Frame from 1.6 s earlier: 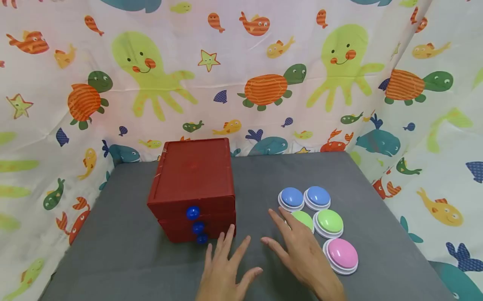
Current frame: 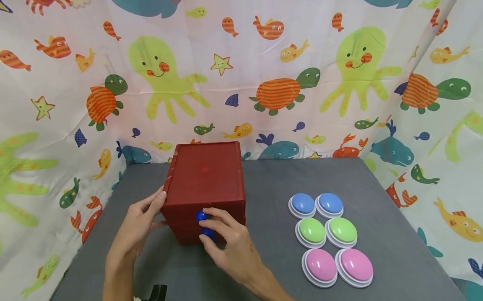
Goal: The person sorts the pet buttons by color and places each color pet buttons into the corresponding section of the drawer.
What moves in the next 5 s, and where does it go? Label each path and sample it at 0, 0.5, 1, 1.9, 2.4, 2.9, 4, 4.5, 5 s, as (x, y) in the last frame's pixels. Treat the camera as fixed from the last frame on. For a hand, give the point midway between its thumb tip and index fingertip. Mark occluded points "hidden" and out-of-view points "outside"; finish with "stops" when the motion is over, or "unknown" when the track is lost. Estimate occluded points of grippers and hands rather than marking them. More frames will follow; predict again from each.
blue pet button: (302, 205) (302, 205) (302, 205) (302, 205) (302, 205) (300, 204) (298, 191) (267, 186) (188, 219)
red drawer with blue knob: (204, 213) (200, 223) (199, 233) stops
right hand: (202, 231) (196, 253) (194, 272) (243, 243) (285, 214) (294, 204) (292, 188) (261, 185) (183, 218)

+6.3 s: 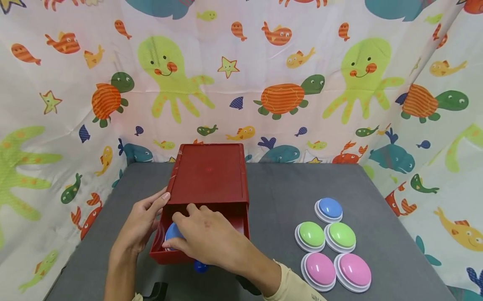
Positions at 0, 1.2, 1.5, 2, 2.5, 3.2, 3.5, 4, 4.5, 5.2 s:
blue pet button: (328, 210) (328, 210) (328, 209) (328, 210) (329, 201) (296, 188) (267, 203) (226, 229) (221, 227) (221, 233)
right hand: (173, 232) (305, 180) (321, 206) (321, 208) (323, 198) (291, 188) (261, 204) (222, 227) (215, 224) (218, 231)

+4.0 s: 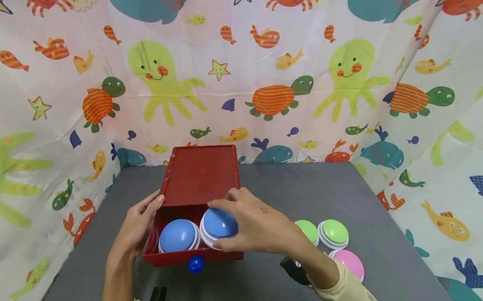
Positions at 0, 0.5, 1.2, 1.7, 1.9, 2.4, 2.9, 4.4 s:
red drawer with blue knob: (198, 240) (198, 240) (198, 240) (198, 240) (198, 240) (197, 239) (197, 235) (200, 213)
right hand: (216, 226) (209, 224) (212, 232) (211, 236) (212, 234) (182, 258) (187, 254) (206, 233)

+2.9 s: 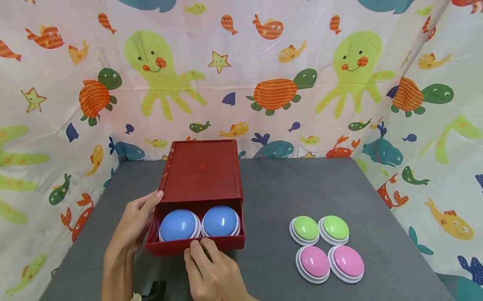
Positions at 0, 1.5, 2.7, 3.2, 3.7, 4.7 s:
red drawer with blue knob: (198, 232) (200, 210) stops
red drawer with blue knob: hidden (202, 227) (203, 237) (202, 242) (201, 247) (201, 248)
right hand: (188, 252) (207, 230) (198, 260) (193, 279) (192, 291) (259, 223)

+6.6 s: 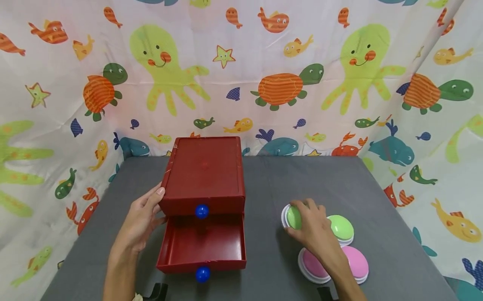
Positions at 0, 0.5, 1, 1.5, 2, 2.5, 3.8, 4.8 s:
green pet button: (296, 218) (275, 219) (206, 247) (180, 240) (182, 244) (182, 245) (185, 248) (187, 247)
right hand: (289, 214) (270, 217) (203, 248) (175, 244) (182, 245) (178, 244) (186, 247) (325, 214)

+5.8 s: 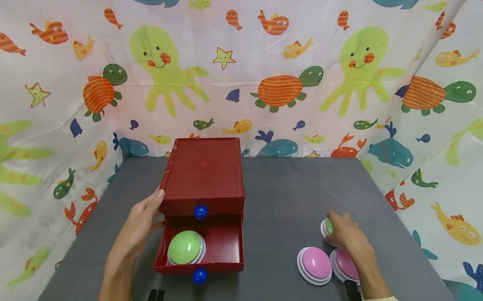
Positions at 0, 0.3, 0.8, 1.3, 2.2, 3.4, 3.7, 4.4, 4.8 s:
green pet button: (334, 230) (334, 231) (328, 220) (289, 221) (219, 234) (221, 245) stops
right hand: (325, 227) (326, 226) (321, 216) (283, 218) (214, 236) (223, 247) (215, 244) (193, 293) (193, 290)

